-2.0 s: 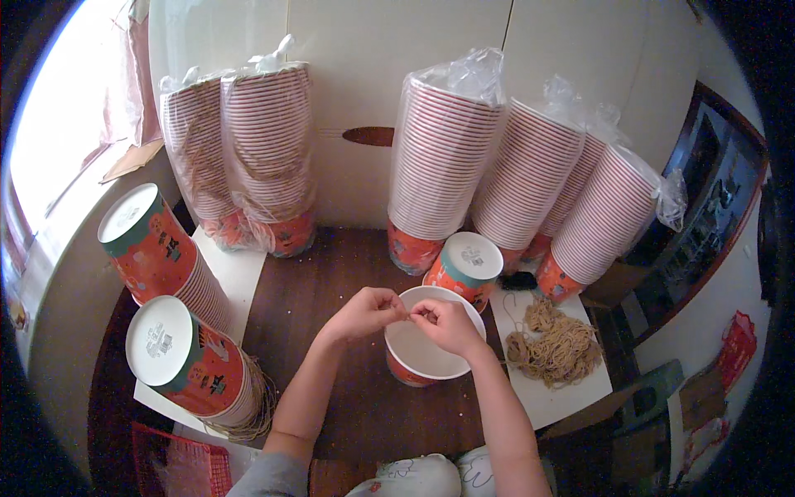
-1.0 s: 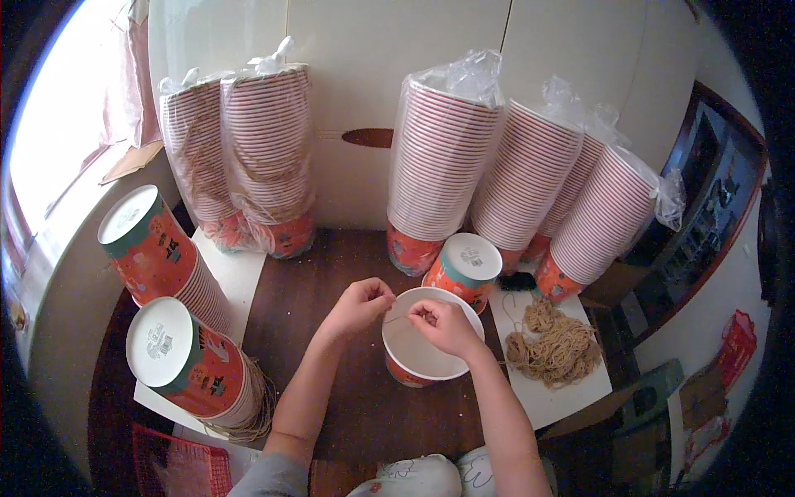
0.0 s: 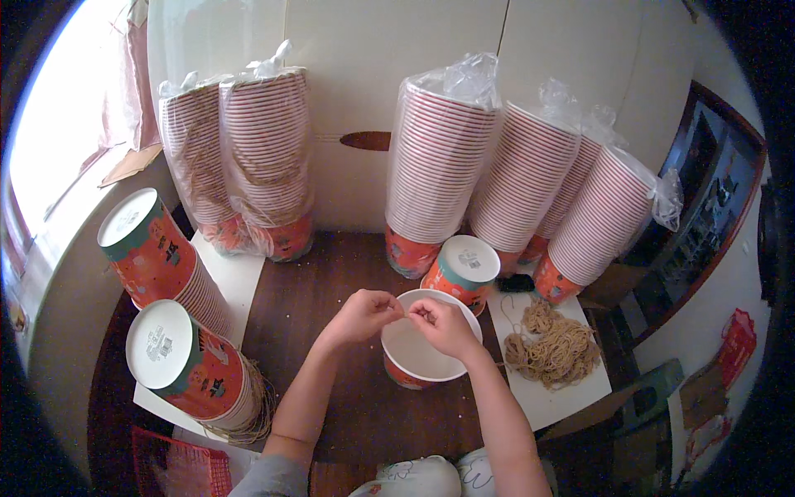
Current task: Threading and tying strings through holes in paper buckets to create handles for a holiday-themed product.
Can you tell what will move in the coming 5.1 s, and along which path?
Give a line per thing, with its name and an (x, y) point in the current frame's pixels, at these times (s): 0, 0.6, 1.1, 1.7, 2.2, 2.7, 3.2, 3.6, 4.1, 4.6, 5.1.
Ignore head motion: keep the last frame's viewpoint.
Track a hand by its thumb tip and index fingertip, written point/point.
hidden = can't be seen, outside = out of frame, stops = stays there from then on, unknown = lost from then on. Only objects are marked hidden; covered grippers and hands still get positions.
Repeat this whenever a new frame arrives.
orange Halloween paper bucket: (430, 344) (430, 344) (430, 344) (425, 363) (425, 382) (400, 350) (367, 354) (350, 361) (336, 377) (310, 383) (311, 375)
piece of jute string: (406, 314) (408, 309) (402, 319) (369, 409) (362, 424) (348, 416) (348, 419) (351, 423) (343, 452) (343, 461) (340, 468)
left hand: (397, 314)/(397, 314) (394, 318)/(397, 308) (399, 330)/(397, 322) (350, 407)/(358, 408) (375, 362)/(364, 357) (350, 378)/(338, 363) (347, 429)/(352, 431) (347, 427)/(356, 434) (343, 419)/(352, 424) (339, 432)/(348, 434) (325, 424)/(335, 424)
right hand: (410, 316)/(412, 313) (415, 310)/(417, 305) (405, 321)/(409, 308) (358, 436)/(365, 435) (350, 446)/(356, 443) (343, 445)/(351, 444) (347, 450)/(355, 451) (354, 459)/(362, 458) (350, 492)/(358, 488) outside/(364, 496) outside

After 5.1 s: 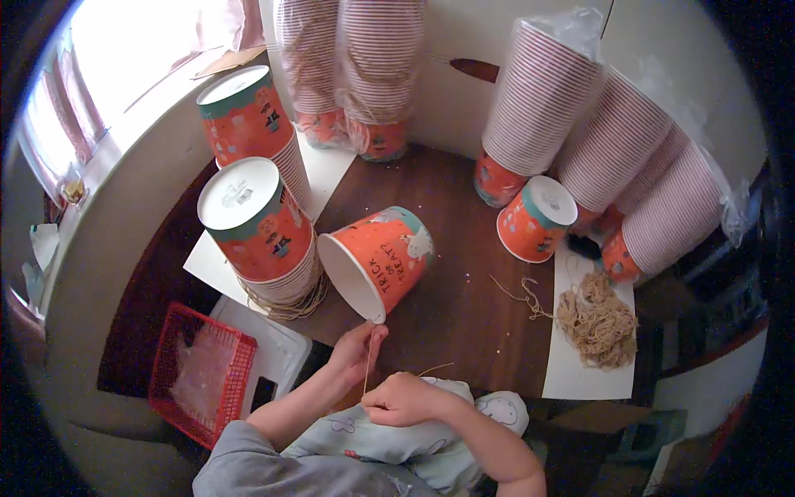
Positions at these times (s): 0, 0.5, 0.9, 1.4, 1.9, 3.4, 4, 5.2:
orange Halloween paper bucket: (375, 262) (398, 266) (397, 268) (403, 276) (411, 277) (406, 284) (404, 281) (414, 279)
piece of jute string: (368, 367) (370, 367) (442, 340) (427, 346) (432, 328) (421, 333) (421, 332) (392, 338)
left hand: (369, 321)/(379, 324) (365, 317)/(375, 319) (373, 322)/(384, 326) (386, 340)/(388, 334) (423, 346)/(421, 335) (381, 352)/(384, 350) (373, 352)/(372, 343) (361, 291)/(362, 257)
right hand: (371, 412)/(381, 411) (381, 420)/(388, 420) (532, 360)/(508, 376) (489, 304)/(440, 314) (482, 316)/(419, 310) (454, 317)/(455, 326) (462, 315)/(462, 324) (393, 339)/(395, 334)

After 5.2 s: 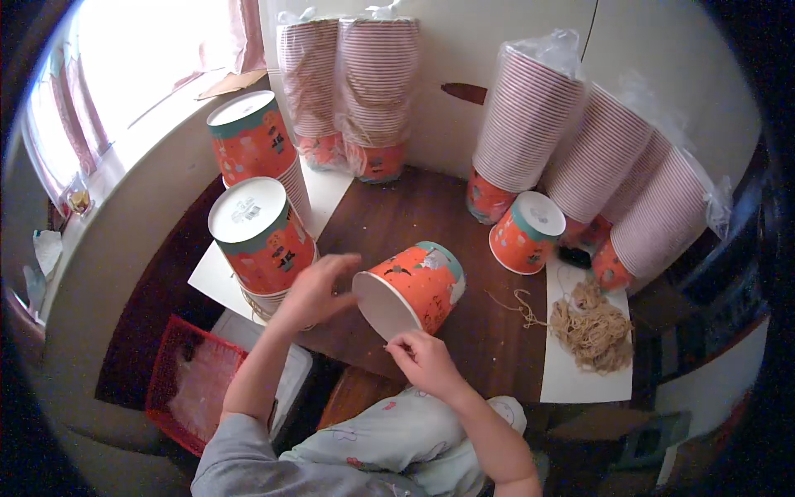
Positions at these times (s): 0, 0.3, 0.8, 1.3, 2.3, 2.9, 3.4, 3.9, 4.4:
orange Halloween paper bucket: (410, 291) (427, 297) (449, 327) (450, 327) (455, 317) (452, 312) stops
piece of jute string: (390, 347) (419, 328) (498, 370) (502, 366) (513, 309) (509, 299) (505, 292) (405, 333) (396, 327)
left hand: (360, 303)/(361, 272) (377, 300)/(374, 287) (397, 341)/(394, 316) (399, 344)/(397, 318) (397, 337)/(395, 328) (395, 336)/(392, 324) (393, 340)/(393, 330) (392, 334)/(390, 330) (373, 321)/(373, 323)
right hand: (391, 348)/(393, 343) (410, 327)/(413, 327) (404, 322)/(407, 320) (404, 324)/(408, 323) (409, 328)/(412, 328) (408, 331)/(408, 328) (408, 334)/(409, 332) (415, 335)/(412, 321) (421, 332)/(418, 319)

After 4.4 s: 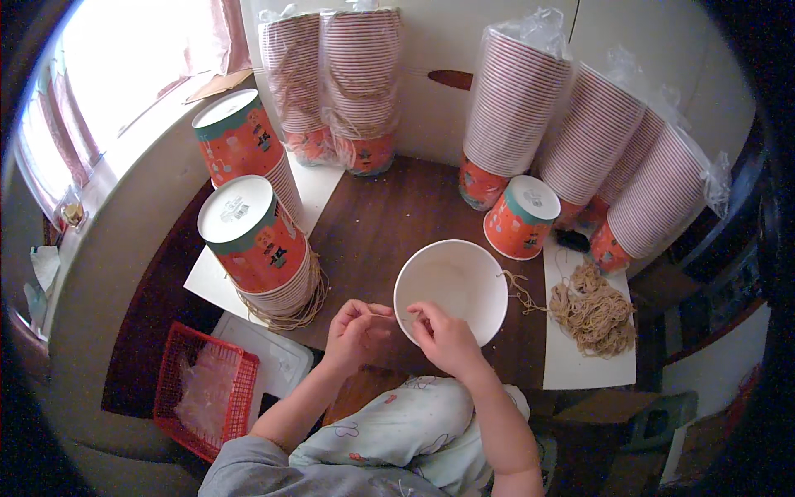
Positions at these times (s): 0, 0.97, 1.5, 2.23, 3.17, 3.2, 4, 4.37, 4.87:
orange Halloween paper bucket: (451, 296) (421, 289) (415, 290) (419, 287) stops
piece of jute string: (393, 318) (405, 290) (411, 283) (396, 303) (378, 306) (377, 305) (373, 306) (445, 275) (446, 277)
left hand: (370, 314)/(369, 315) (395, 281)/(394, 277) (392, 292)/(394, 294) (387, 293)/(387, 298) (375, 308)/(368, 297) (375, 310)/(368, 296) (362, 299)/(356, 285) (376, 318)/(372, 308) (365, 311)/(366, 302)
right hand: (418, 323)/(415, 309) (421, 287)/(419, 283) (421, 285)/(425, 283) (400, 303)/(405, 302) (380, 325)/(384, 318) (381, 321)/(386, 314) (384, 312)/(387, 307) stops

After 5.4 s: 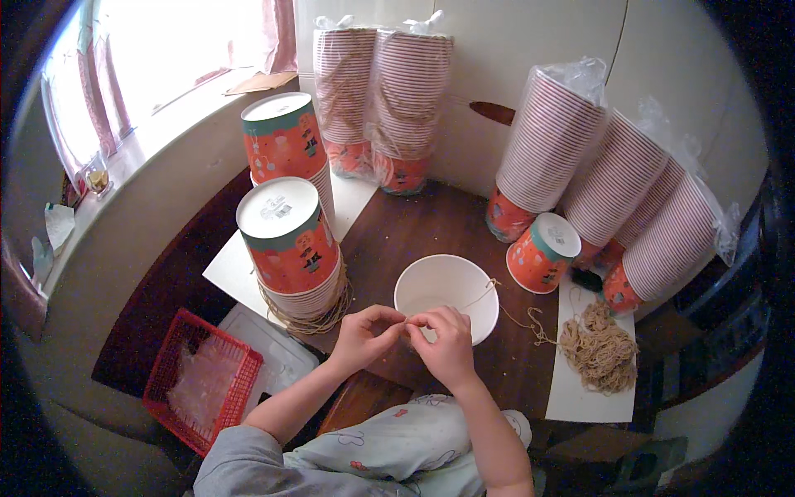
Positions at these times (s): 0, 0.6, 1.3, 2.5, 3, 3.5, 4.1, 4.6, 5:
piece of jute string: (475, 301) (475, 298) (473, 307) (472, 310) (472, 311) (470, 309) (430, 320) (429, 319) (441, 321)
left hand: (399, 326)/(400, 318) (399, 324)/(398, 322) (399, 325)/(403, 330) (397, 313)/(399, 303) (412, 327)/(410, 322) (408, 328)/(406, 328) (420, 329)/(416, 317) (408, 333)/(405, 326) (395, 339)/(393, 333)

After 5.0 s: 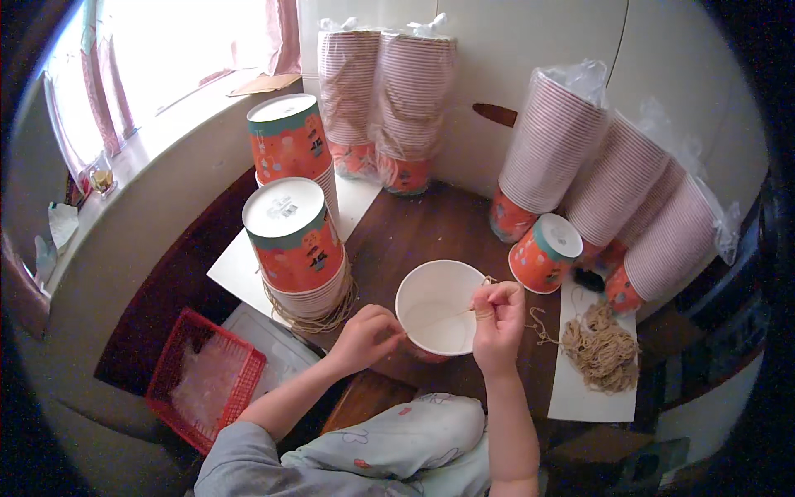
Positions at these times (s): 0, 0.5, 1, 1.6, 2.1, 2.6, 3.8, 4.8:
orange Halloween paper bucket: (443, 311) (446, 309) (441, 314) (448, 317) (273, 175) (289, 217) (295, 228) (295, 228)
piece of jute string: (445, 319) (440, 343) (458, 325) (441, 341) (370, 200) (308, 306) stops
stack of orange paper buckets: (292, 153) (292, 153) (292, 153) (292, 153) (292, 153) (292, 153) (353, 176) (459, 174)
left hand: (399, 337)/(397, 331) (399, 337)/(394, 330) (397, 337)/(394, 337) (406, 317)/(403, 328) (242, 235)/(234, 243) (252, 250)/(251, 247) (334, 129)/(322, 122) outside
right hand: (475, 296)/(486, 297) (458, 327)/(466, 317) (492, 289)/(494, 287) (452, 344)/(459, 341) (338, 335)/(332, 326) (327, 333)/(320, 317) (332, 353)/(329, 341) (454, 269)/(515, 226)

